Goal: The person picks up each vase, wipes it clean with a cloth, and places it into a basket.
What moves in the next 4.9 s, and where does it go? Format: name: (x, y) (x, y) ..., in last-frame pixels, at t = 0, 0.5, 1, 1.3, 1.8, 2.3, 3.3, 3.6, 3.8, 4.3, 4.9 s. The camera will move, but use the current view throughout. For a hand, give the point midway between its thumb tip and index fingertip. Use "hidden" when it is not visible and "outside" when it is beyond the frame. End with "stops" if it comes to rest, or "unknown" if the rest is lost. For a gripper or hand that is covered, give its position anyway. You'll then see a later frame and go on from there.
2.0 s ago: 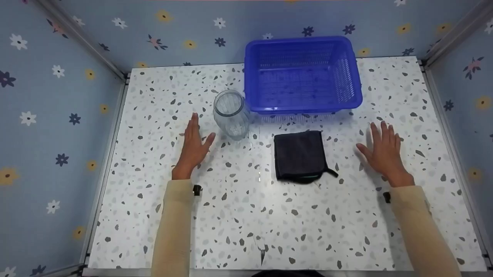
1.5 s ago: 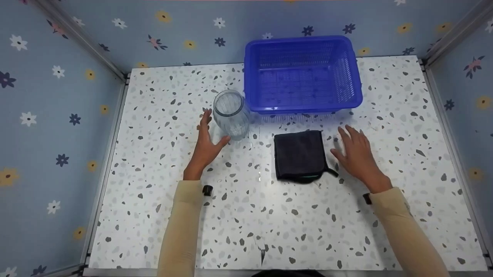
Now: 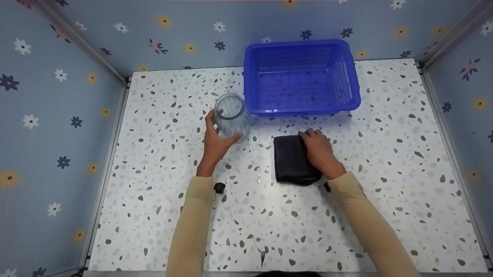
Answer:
clear ribbed glass vase: (233, 118) (237, 122) (242, 126) (247, 128) (255, 130) (262, 131) (266, 134) stops
dark grey cloth: (297, 159) (297, 161) (295, 160) (291, 154) (290, 145) (286, 138) stops
left hand: (224, 117) (228, 121) (234, 126) (238, 128) (245, 129) (252, 132) (257, 133) stops
right hand: (298, 134) (299, 137) (297, 135) (296, 130) (294, 124) (287, 121) (287, 123) (284, 126) stops

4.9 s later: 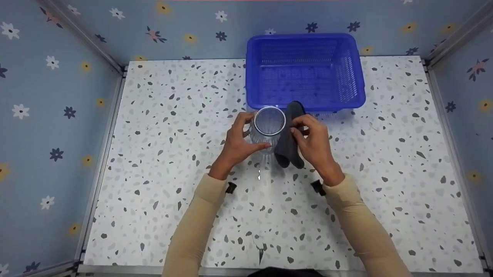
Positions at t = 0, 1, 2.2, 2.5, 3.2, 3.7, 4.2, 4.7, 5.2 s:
dark grey cloth: (290, 137) (286, 149) (289, 142) (292, 137) (291, 137) (288, 147) (287, 154) (288, 149) (293, 136)
right hand: (286, 123) (284, 135) (287, 128) (288, 123) (287, 123) (287, 130) (283, 137) (286, 131) (288, 120)

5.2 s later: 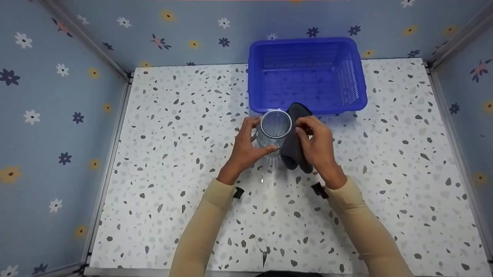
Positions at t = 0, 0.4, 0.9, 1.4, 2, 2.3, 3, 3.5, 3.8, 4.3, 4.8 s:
dark grey cloth: (295, 138) (294, 139) (295, 141) (292, 150) (293, 155) (294, 147) (296, 137) (295, 139) (295, 143) (292, 153) (293, 155)
right hand: (290, 123) (290, 126) (292, 127) (290, 134) (287, 137) (291, 132) (290, 123) (291, 125) (292, 129) (288, 136) (287, 137)

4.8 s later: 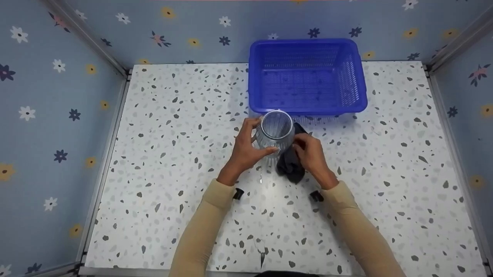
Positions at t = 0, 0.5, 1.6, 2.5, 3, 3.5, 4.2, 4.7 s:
dark grey cloth: (292, 156) (296, 141) (295, 143) (292, 157) (293, 149) (296, 139) (295, 141) (292, 152)
right hand: (287, 138) (292, 128) (292, 128) (286, 140) (291, 132) (291, 124) (292, 128) (290, 135)

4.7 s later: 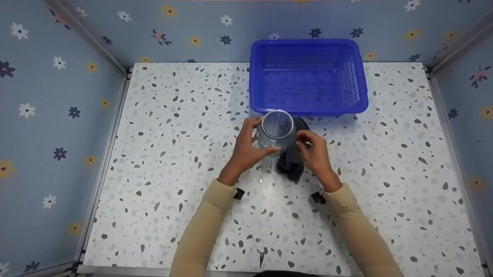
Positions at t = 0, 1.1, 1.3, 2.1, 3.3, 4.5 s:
dark grey cloth: (292, 152) (296, 141) stops

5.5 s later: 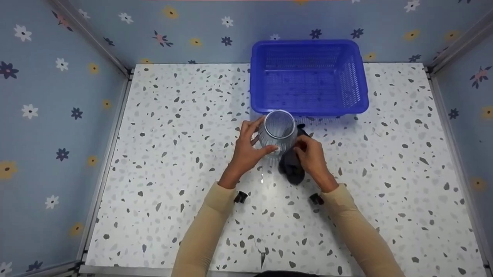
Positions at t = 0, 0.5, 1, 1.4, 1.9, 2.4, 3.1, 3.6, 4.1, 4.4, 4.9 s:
dark grey cloth: (293, 158) (296, 147) (298, 142) (298, 143) (294, 153) (294, 157) (296, 148) (298, 142) (297, 145) (293, 153) (293, 158)
right hand: (289, 142) (294, 133) (293, 127) (293, 127) (293, 136) (288, 142) (295, 133) (293, 126) (294, 130) (294, 136) (288, 142)

